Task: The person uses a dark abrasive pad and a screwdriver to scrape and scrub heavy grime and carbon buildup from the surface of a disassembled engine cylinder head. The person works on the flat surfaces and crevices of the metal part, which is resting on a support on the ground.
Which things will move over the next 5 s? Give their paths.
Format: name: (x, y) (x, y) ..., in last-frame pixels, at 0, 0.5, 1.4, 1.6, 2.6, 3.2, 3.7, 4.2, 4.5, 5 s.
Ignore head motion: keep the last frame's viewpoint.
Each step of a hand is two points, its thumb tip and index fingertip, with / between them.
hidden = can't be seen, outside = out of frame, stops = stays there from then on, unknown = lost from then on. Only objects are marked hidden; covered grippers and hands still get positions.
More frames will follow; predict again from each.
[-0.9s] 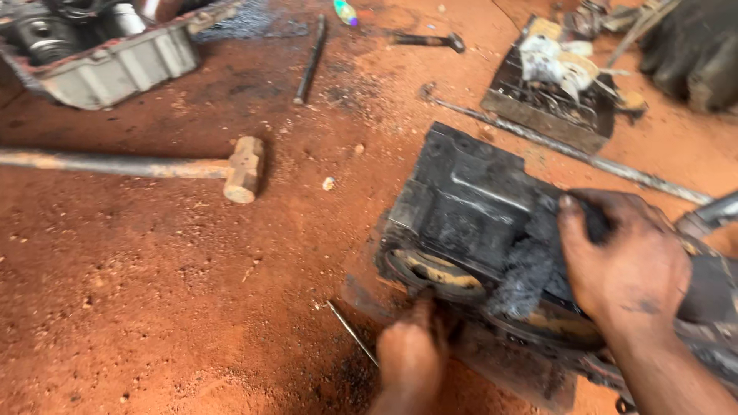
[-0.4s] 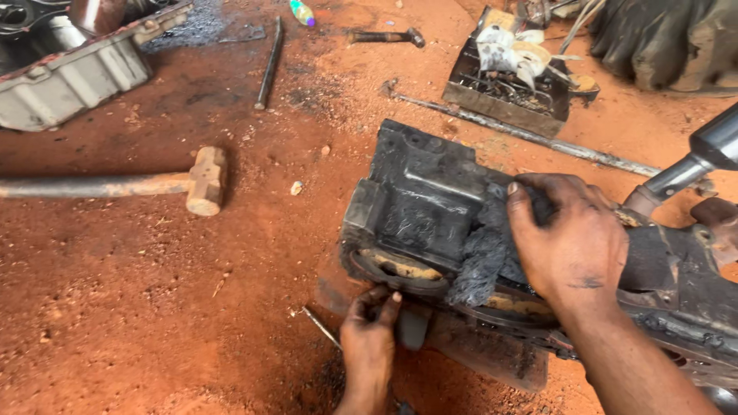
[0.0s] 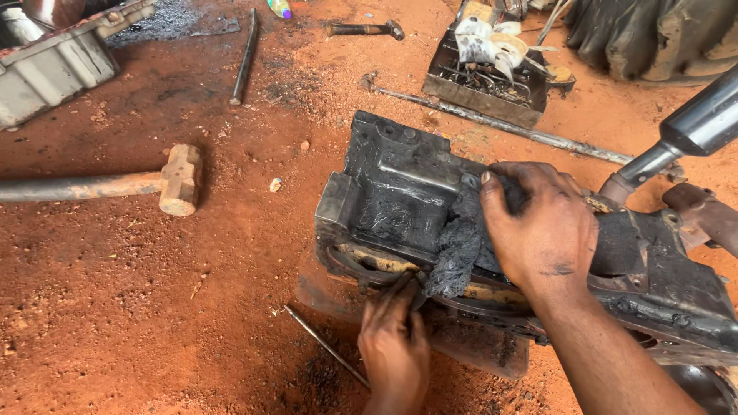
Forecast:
left hand: (406, 306)/(409, 279) (418, 303)/(414, 277) (393, 306)/(399, 273) (420, 305)/(410, 282) (427, 300)/(411, 263) (415, 295)/(411, 268) (419, 300)/(406, 266) (370, 309)/(383, 272) (400, 314)/(405, 288) (372, 306)/(390, 271)

